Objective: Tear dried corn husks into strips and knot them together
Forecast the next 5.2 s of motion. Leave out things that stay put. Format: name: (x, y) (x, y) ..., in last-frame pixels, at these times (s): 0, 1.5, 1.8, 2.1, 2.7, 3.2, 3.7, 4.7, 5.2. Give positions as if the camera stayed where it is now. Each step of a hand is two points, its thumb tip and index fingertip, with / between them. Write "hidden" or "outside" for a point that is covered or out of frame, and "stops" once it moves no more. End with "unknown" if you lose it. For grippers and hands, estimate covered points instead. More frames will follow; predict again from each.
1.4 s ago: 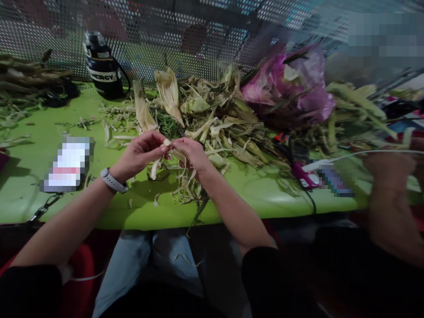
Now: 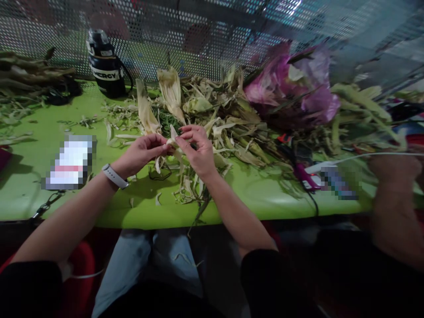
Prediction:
knotted pale corn husk strips: (172, 143) (168, 146) (169, 148) (169, 147) (168, 148) (167, 150) (171, 146) stops
left hand: (170, 148)/(168, 146) (170, 152)/(166, 145) (170, 153)/(167, 146) (171, 155)/(168, 148) (170, 146)/(168, 149) (170, 146)/(164, 148) (161, 135)/(155, 139) (170, 143)/(167, 150) (165, 144)/(167, 140)
right hand: (177, 140)/(178, 142) (172, 147)/(175, 148) (173, 146)/(177, 147) (171, 146)/(173, 148) (171, 148)/(174, 146) (171, 150)/(172, 149) (180, 148)/(181, 149) (170, 150)/(173, 144) (176, 144)/(178, 137)

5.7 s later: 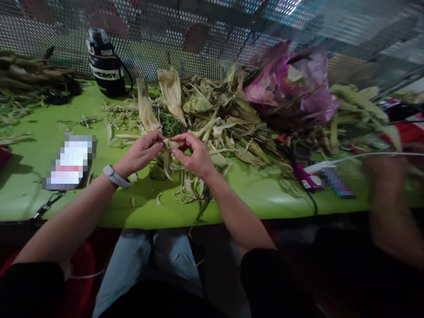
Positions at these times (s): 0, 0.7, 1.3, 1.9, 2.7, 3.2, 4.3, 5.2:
knotted pale corn husk strips: (168, 147) (173, 153) (173, 156) (171, 148) (169, 150) (167, 143) (163, 145) (169, 144)
left hand: (166, 145)/(167, 147) (173, 150)/(170, 153) (173, 155)/(171, 158) (169, 148)/(169, 142) (174, 158)/(171, 160) (170, 144)/(166, 146) (165, 137)/(160, 142) (170, 147)/(171, 140)
right hand: (171, 151)/(172, 143) (177, 147)/(178, 150) (177, 145)/(175, 144) (179, 153)/(172, 143) (172, 146)/(174, 148) (174, 151)/(177, 158) (172, 160)/(180, 164) (169, 152)/(172, 141)

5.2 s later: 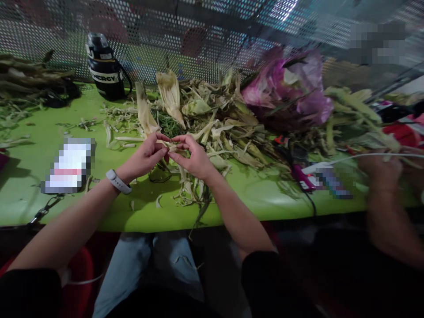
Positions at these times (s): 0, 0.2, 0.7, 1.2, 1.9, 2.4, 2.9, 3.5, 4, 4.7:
knotted pale corn husk strips: (168, 147) (169, 147) (172, 145) (172, 146) (168, 149) (174, 158) (177, 167) (165, 149) (165, 144) (168, 151)
left hand: (170, 150)/(170, 143) (169, 153)/(171, 143) (172, 151)/(171, 145) (167, 152)/(174, 147) (168, 150)/(167, 155) (175, 158)/(174, 164) (179, 163)/(168, 175) (164, 135)/(161, 149) (162, 137)/(172, 144) (172, 145)/(165, 160)
right hand: (169, 154)/(171, 143) (170, 154)/(171, 143) (177, 147)/(181, 137) (181, 147)/(177, 144) (179, 149)/(179, 146) (175, 156)/(174, 158) (173, 151)/(174, 154) (168, 159)/(169, 156) (169, 156)/(171, 162) (173, 155)/(177, 164)

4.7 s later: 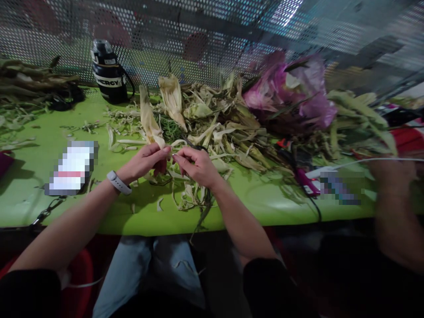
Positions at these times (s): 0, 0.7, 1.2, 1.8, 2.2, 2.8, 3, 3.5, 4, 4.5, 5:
knotted pale corn husk strips: (170, 154) (174, 150) (174, 155) (178, 162) (179, 163) (175, 156) (172, 152) (167, 147) (165, 148) (169, 149) (171, 155)
left hand: (173, 148)/(166, 163) (173, 155)/(176, 157) (176, 159)/(178, 167) (185, 173)/(172, 184) (179, 158)/(181, 173) (175, 153)/(177, 162) (168, 145)/(172, 150) (171, 146)/(167, 156) (172, 151)/(166, 159) (174, 151)/(172, 157) (180, 166)/(175, 170)
right hand: (174, 158)/(178, 167) (183, 145)/(186, 156) (186, 142)/(189, 152) (172, 155)/(176, 156) (184, 141)/(186, 155) (194, 134)/(192, 156) (172, 158)/(181, 163) (171, 156)/(178, 159) (174, 155)/(181, 158) (175, 156)/(179, 159) (173, 153)/(174, 155)

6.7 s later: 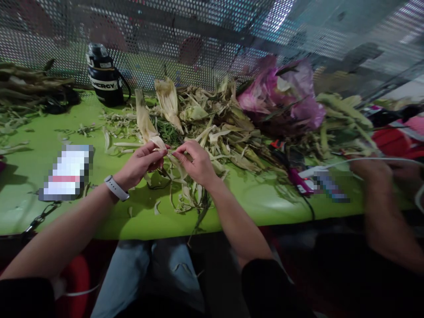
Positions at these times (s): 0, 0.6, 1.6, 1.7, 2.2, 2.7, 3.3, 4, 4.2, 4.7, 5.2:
knotted pale corn husk strips: (165, 150) (170, 153) (172, 153) (173, 153) (172, 153) (174, 154) (175, 155) (171, 151) (168, 150) (173, 153) (176, 157)
left hand: (169, 153)/(169, 151) (174, 161)/(167, 160) (171, 153)/(170, 156) (171, 152)/(171, 156) (170, 154)/(171, 152) (175, 160)/(173, 157) (176, 163)/(173, 156) (174, 158)/(167, 157) (170, 154)/(170, 149) (171, 158)/(174, 151) (173, 162)/(176, 166)
right hand: (173, 153)/(176, 157) (177, 153)/(176, 160) (174, 152)/(176, 151) (174, 152)/(177, 151) (176, 148)/(178, 148) (177, 147)/(176, 154) (176, 147)/(173, 142) (178, 144)/(175, 148) (170, 158)/(171, 160) (180, 146)/(176, 149) (173, 152)/(178, 151)

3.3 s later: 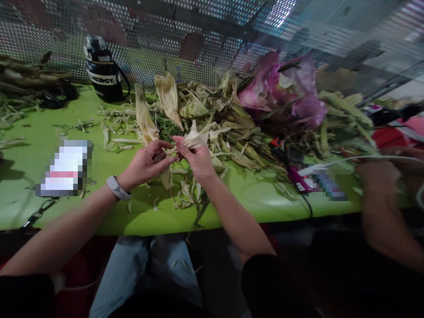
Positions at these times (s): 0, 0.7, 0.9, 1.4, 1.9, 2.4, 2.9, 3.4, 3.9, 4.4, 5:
knotted pale corn husk strips: (174, 151) (171, 148) (168, 146) (172, 149) (176, 153) (175, 154) (176, 156) (171, 151) (171, 149) (166, 144) (148, 142)
left hand: (176, 160)/(173, 152) (174, 154)/(166, 153) (170, 150)/(170, 145) (171, 154)/(174, 148) (173, 158)/(175, 163) (173, 161)/(174, 163) (173, 165)/(173, 167) (169, 154)/(171, 153) (170, 154)/(170, 157) (164, 143)/(160, 149) (157, 137)/(149, 134)
right hand: (175, 143)/(172, 139) (178, 140)/(175, 145) (170, 154)/(170, 157) (180, 142)/(175, 145) (173, 148)/(177, 147) (173, 149)/(178, 148) (171, 150)/(173, 150) (182, 137)/(174, 146) (174, 145)/(175, 147) (173, 145)/(170, 152) (157, 164)/(162, 166)

